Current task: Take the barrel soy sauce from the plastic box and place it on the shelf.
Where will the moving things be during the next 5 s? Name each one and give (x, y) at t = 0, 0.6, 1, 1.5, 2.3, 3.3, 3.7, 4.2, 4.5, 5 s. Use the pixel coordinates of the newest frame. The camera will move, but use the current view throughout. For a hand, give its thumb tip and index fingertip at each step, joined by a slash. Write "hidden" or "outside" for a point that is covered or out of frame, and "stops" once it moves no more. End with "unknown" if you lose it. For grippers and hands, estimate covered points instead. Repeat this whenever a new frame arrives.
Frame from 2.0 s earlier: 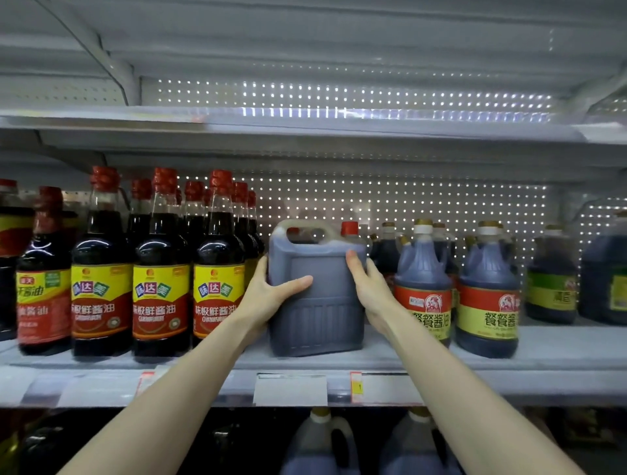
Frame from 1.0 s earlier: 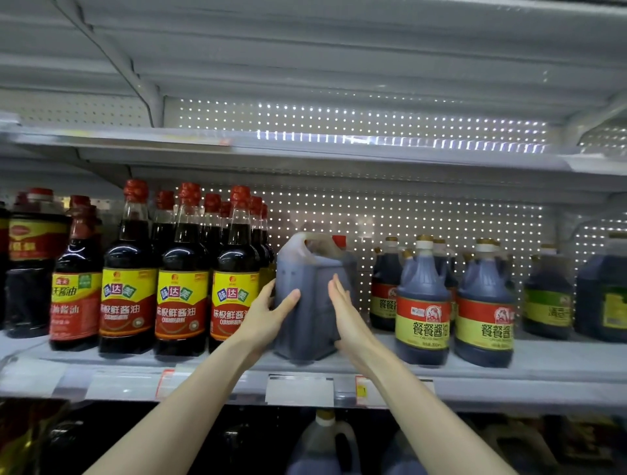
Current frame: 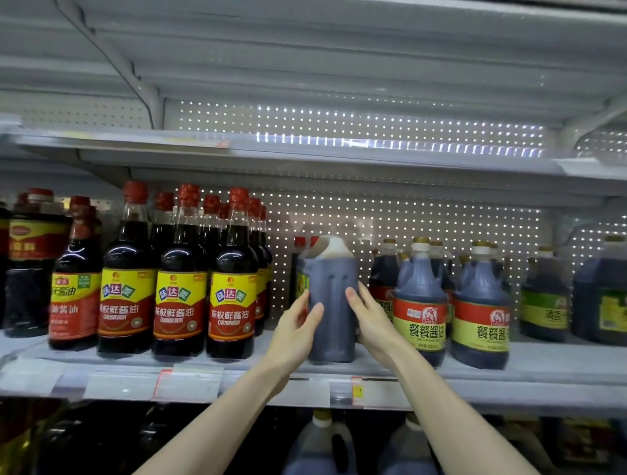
square soy sauce jug with red cap: (328, 302) (330, 300) (328, 300) (328, 299) (327, 298) (327, 296) (325, 294) stops
left hand: (321, 300)/(308, 283) (295, 293)/(301, 289) (294, 293)/(287, 286) (296, 291)/(281, 283) (305, 302)/(285, 290) (305, 315)/(287, 291) (304, 312)/(286, 289) (301, 311)/(284, 285) stops
right hand: (343, 287)/(344, 273) (311, 288)/(366, 268) (328, 293)/(351, 272) (331, 303)/(363, 272) (352, 297)/(366, 282) (354, 300)/(367, 284) (351, 298)/(363, 286) stops

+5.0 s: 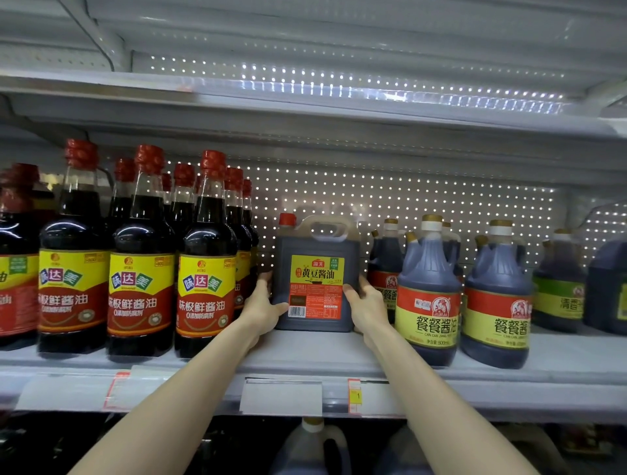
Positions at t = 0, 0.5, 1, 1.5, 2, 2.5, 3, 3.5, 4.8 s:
left hand: (286, 304)/(269, 270) (286, 305)/(270, 271) (286, 304)/(271, 272) (303, 278)/(284, 256) (340, 386)/(315, 333) outside outside outside outside
right hand: (345, 282)/(356, 270) (345, 283)/(353, 271) (345, 282)/(354, 270) (345, 269)/(359, 257) (390, 348)/(395, 322) outside outside outside outside

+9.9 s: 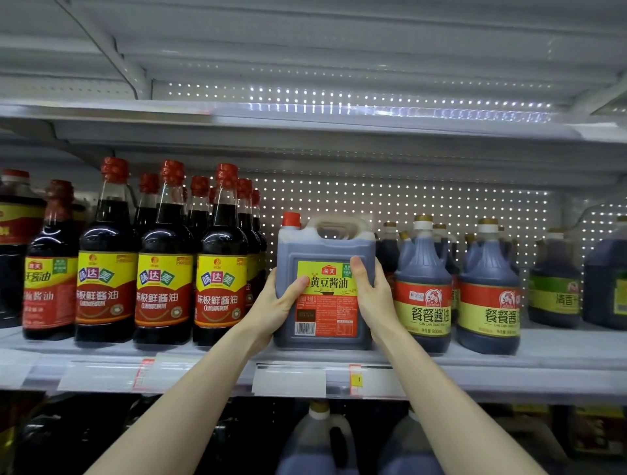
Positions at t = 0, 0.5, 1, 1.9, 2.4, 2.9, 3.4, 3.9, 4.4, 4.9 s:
square soy sauce jug with red cap: (325, 285) (324, 285) (325, 286) (325, 285) (325, 286) (325, 287) (324, 281) (337, 296) stops
left hand: (308, 276)/(300, 264) (308, 277)/(301, 266) (309, 278)/(300, 266) (308, 277)/(301, 265) (308, 278)/(299, 265) (308, 281)/(300, 268) (312, 267)/(282, 258) (315, 321)/(284, 274) unknown
right hand: (352, 258)/(355, 248) (353, 259)/(351, 255) (353, 262)/(353, 256) (352, 261)/(355, 256) (352, 261)/(355, 256) (353, 262)/(354, 257) (357, 261)/(376, 250) (410, 294)/(418, 267) outside unknown

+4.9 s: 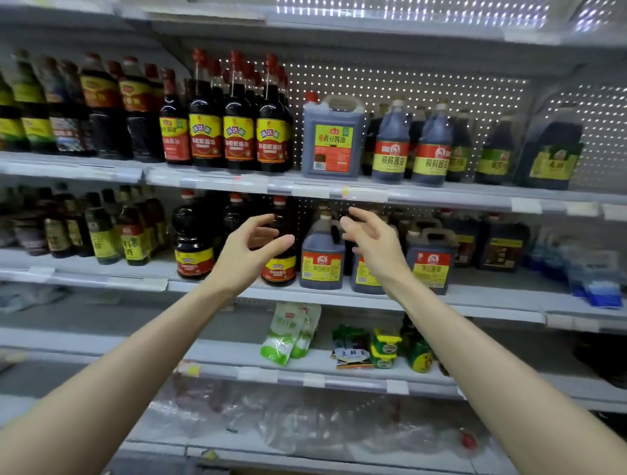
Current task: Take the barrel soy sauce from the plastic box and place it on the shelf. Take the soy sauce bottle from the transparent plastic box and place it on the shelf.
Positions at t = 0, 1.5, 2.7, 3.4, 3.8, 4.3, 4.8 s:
dark jug with gold cap and green-yellow label: hidden (62, 421) outside (126, 443) (97, 327) (43, 197) (245, 198)
left hand: (295, 235)/(277, 211) (99, 354)/(102, 347) outside (117, 430)/(117, 427) (99, 327)/(131, 307) (114, 224)/(148, 190) (325, 227)/(337, 167)
right hand: (343, 218)/(346, 205) (131, 354)/(137, 349) outside (139, 416)/(133, 437) (124, 294)/(130, 318) (132, 169)/(152, 188) (329, 143)/(368, 168)

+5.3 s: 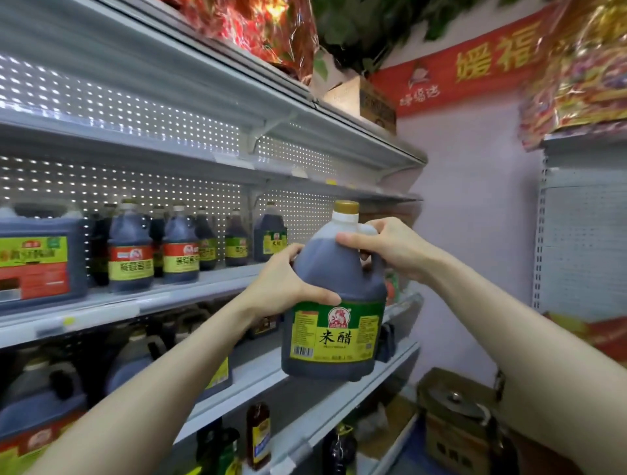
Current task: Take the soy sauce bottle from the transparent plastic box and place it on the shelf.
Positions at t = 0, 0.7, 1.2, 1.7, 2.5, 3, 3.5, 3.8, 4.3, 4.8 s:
dark jug with gold cap and green-yellow label: (335, 297) (371, 233) (369, 222) (341, 218) (324, 227) stops
left hand: (338, 302)/(318, 256) (351, 241)/(338, 220) (336, 228)/(320, 209) (314, 225)/(299, 207) (307, 228)/(285, 223) (298, 237)/(289, 231) stops
right hand: (329, 236)/(344, 247) (348, 209)/(349, 214) (336, 206)/(338, 206) (313, 204)/(315, 204) (303, 208)/(294, 208) (306, 227)/(299, 226) (310, 232)/(300, 236) stops

